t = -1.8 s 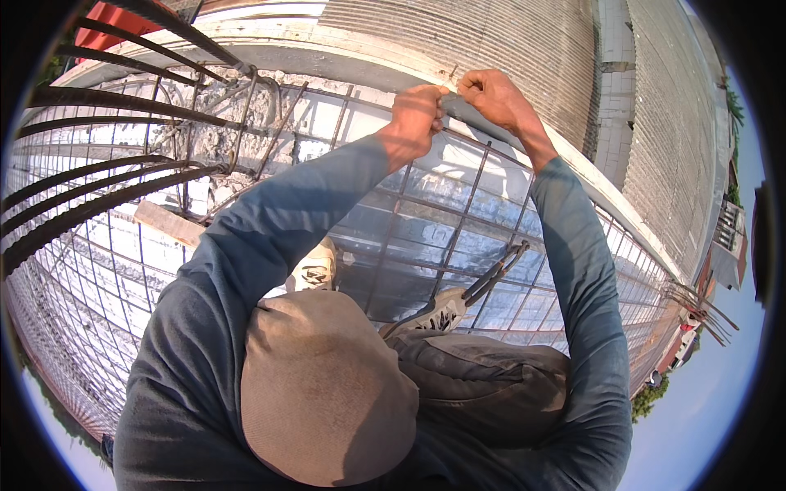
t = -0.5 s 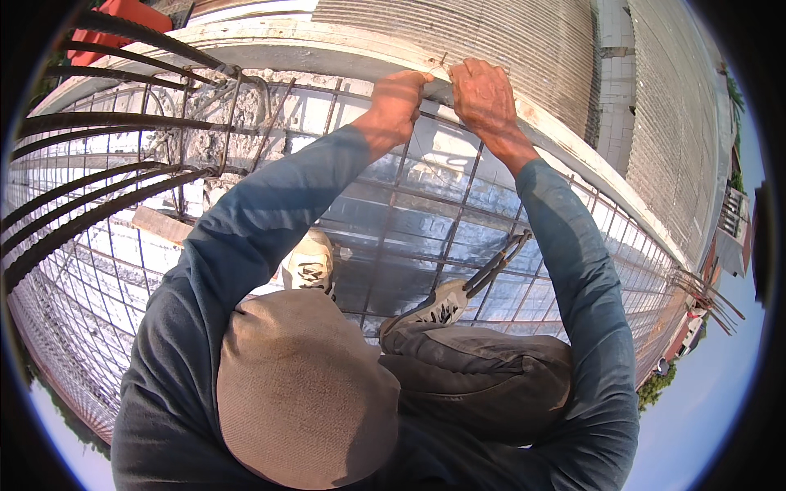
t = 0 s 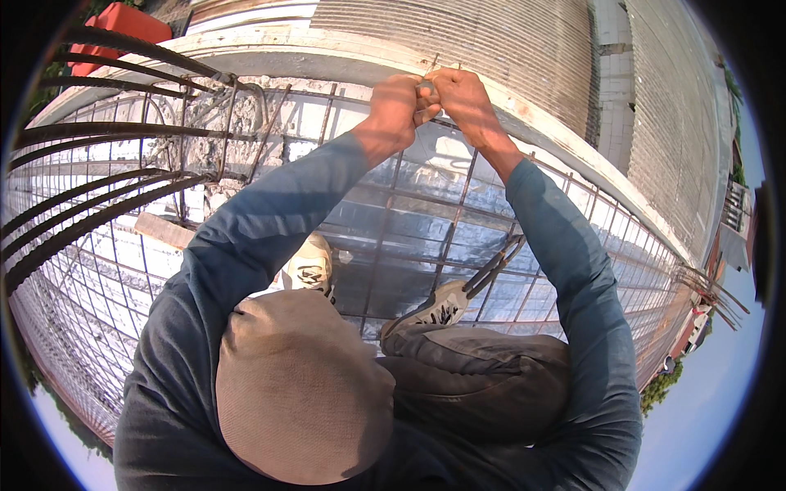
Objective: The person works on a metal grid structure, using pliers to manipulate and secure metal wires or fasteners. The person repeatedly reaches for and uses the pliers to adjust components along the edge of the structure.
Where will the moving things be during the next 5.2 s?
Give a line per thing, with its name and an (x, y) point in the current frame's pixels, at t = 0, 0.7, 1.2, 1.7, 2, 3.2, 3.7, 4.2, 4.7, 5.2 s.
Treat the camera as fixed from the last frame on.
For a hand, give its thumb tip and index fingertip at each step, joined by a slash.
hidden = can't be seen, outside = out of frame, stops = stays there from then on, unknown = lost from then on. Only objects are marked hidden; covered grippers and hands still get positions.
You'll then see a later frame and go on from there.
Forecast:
thin metal tie wire: (427, 81) (433, 80) (433, 78) (438, 74) (433, 69) (429, 69) (435, 69) (435, 65) (439, 69) (439, 62)
left hand: (419, 77)/(428, 78) (423, 78)/(433, 83) (427, 76)/(436, 81) (426, 78)/(425, 88) (433, 87)/(428, 94) (427, 67)/(429, 75) (437, 74)/(432, 82) (442, 72)/(439, 77) (426, 75)/(424, 73) (427, 70)/(421, 71)
right hand: (435, 79)/(428, 92) (440, 79)/(439, 94) (438, 85)/(435, 92) (461, 64)/(465, 65) (436, 41)/(438, 41) (427, 63)/(427, 75) (441, 74)/(439, 81) (437, 64)/(444, 77) (457, 71)/(463, 83) (457, 57)/(458, 65)

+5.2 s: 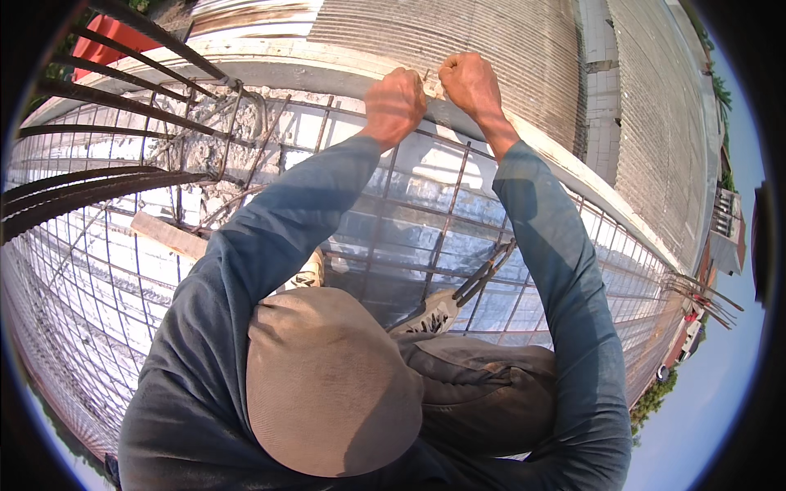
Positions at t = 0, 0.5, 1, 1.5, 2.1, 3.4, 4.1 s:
thin metal tie wire: (430, 79) (430, 82) (433, 74) (434, 85) (426, 76) (411, 118) (409, 122)
left hand: (419, 85)/(414, 87) (425, 82)/(431, 75) (431, 91)/(439, 57) (419, 86)/(419, 78) (416, 89)/(424, 86) (408, 116)/(405, 113) (415, 113)/(409, 120)
right hand: (447, 73)/(448, 81) (413, 107)/(417, 109) (440, 81)/(439, 87) (451, 90)/(445, 96) (422, 92)/(425, 103) (408, 125)/(400, 130) (402, 133)/(394, 140)

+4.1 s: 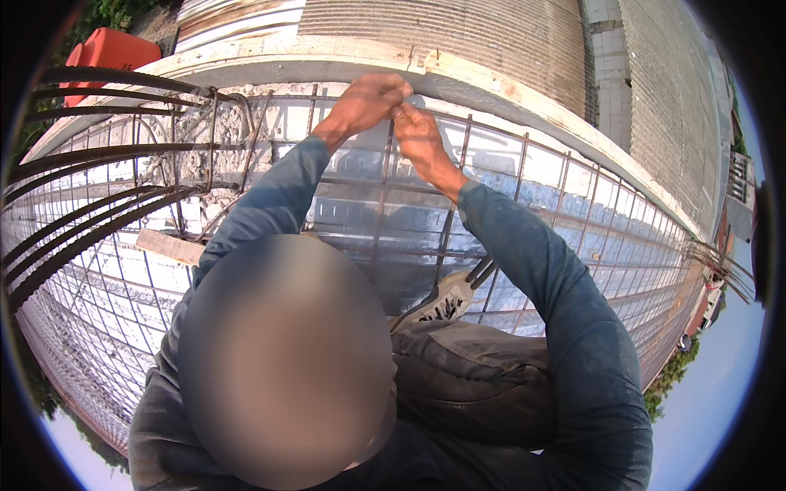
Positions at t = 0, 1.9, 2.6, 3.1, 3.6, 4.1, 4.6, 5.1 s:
thin metal tie wire: (403, 101) (408, 108) (391, 98) (382, 81) (374, 59) (390, 90) (395, 109) (398, 117)
left hand: (407, 90)/(403, 98) (409, 63)/(400, 72) (408, 61)/(390, 74) (388, 60)/(374, 66) (362, 51)/(374, 56) (398, 66)/(387, 68) (394, 94)/(390, 92) (402, 105)/(397, 104)
right hand: (396, 113)/(389, 121) (401, 124)/(397, 126) (394, 108)/(385, 113) (376, 102)/(376, 106) (365, 99)/(367, 91) (382, 118)/(383, 122) (396, 110)/(387, 126) (396, 116)/(388, 136)

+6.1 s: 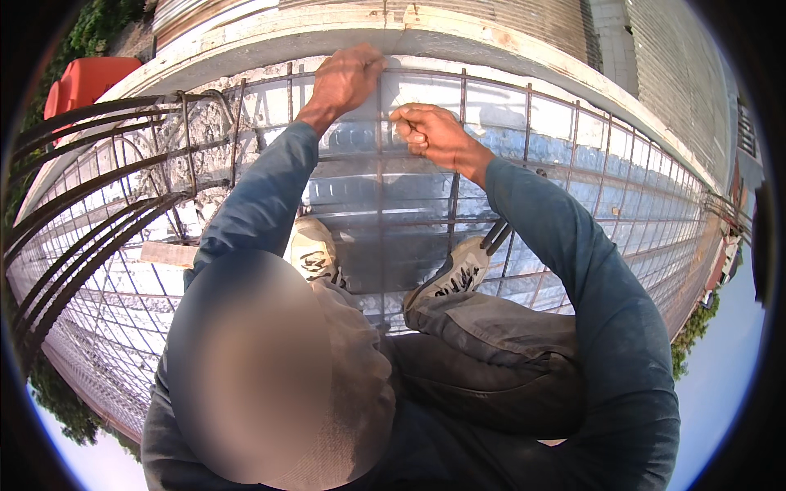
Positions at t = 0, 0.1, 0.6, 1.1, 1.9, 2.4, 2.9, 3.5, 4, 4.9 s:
long-handled steel pliers: (497, 234) (497, 234) (497, 234) (497, 234) (521, 190) (446, 161) (437, 170) (458, 172) (495, 223) (516, 234)
thin metal tie wire: (386, 91) (389, 92) (397, 108) (393, 99) (401, 103) (401, 112) (396, 120) (415, 114) (396, 94) (390, 80)
left hand: (383, 60)/(378, 62) (383, 61)/(379, 61) (393, 112)/(403, 104) (387, 122)/(391, 120) (392, 123)/(389, 125) (387, 132)/(391, 131) (387, 133)/(390, 133) (412, 135)/(409, 135) (399, 132)/(398, 134) (403, 139)/(408, 136)
right hand: (403, 109)/(393, 120) (407, 114)/(396, 122) (402, 120)/(395, 131) (523, 172)/(528, 169) (507, 205)/(508, 195) (469, 184)/(459, 159) (450, 192)/(456, 178) (453, 203)/(464, 200) (502, 236)/(508, 224) (389, 83)/(382, 81)

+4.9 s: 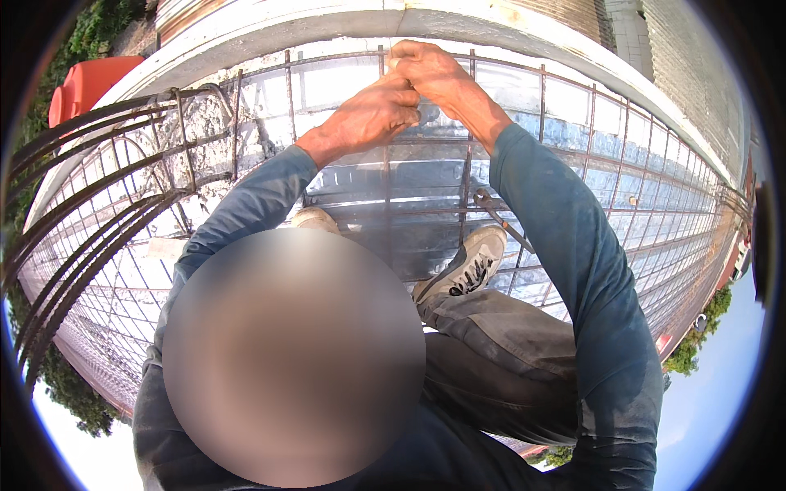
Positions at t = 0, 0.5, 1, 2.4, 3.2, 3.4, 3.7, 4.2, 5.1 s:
thin metal tie wire: (394, 64) (385, 55) (388, 60) (379, 64) (394, 44) (394, 43) (390, 51) stops
left hand: (411, 124)/(415, 121) outside (398, 23)/outside (385, 37)/outside (387, 32)/outside (389, 31)/outside (389, 22)/outside (381, 19)/outside (379, 67)/(385, 70)

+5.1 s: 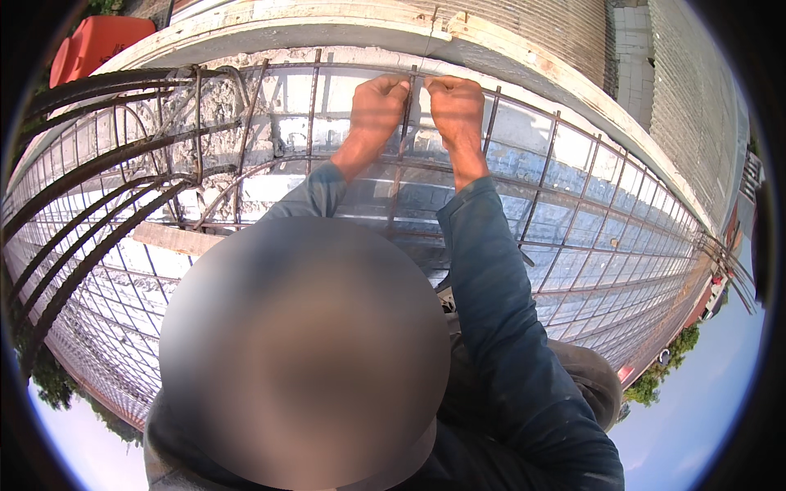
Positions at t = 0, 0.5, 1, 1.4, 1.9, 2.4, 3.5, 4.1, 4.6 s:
thin metal tie wire: (420, 76) (418, 82) (419, 86) (417, 80) (420, 60) (422, 55) (424, 55) (410, 77) (418, 83)
left hand: (405, 84)/(409, 87) (402, 82)/(410, 89) (413, 86)/(416, 88) (402, 83)/(395, 81) (411, 55)/(411, 59) (416, 60)/(421, 57) (419, 60)/(416, 51) (405, 88)/(407, 74) (414, 85)/(411, 84)
right hand: (428, 80)/(427, 89) (418, 86)/(425, 103) (416, 90)/(421, 105) (427, 85)/(429, 96) (427, 67)/(428, 56) (431, 60)/(425, 46) (427, 62)/(426, 60) (418, 86)/(415, 84) (426, 85)/(424, 79)

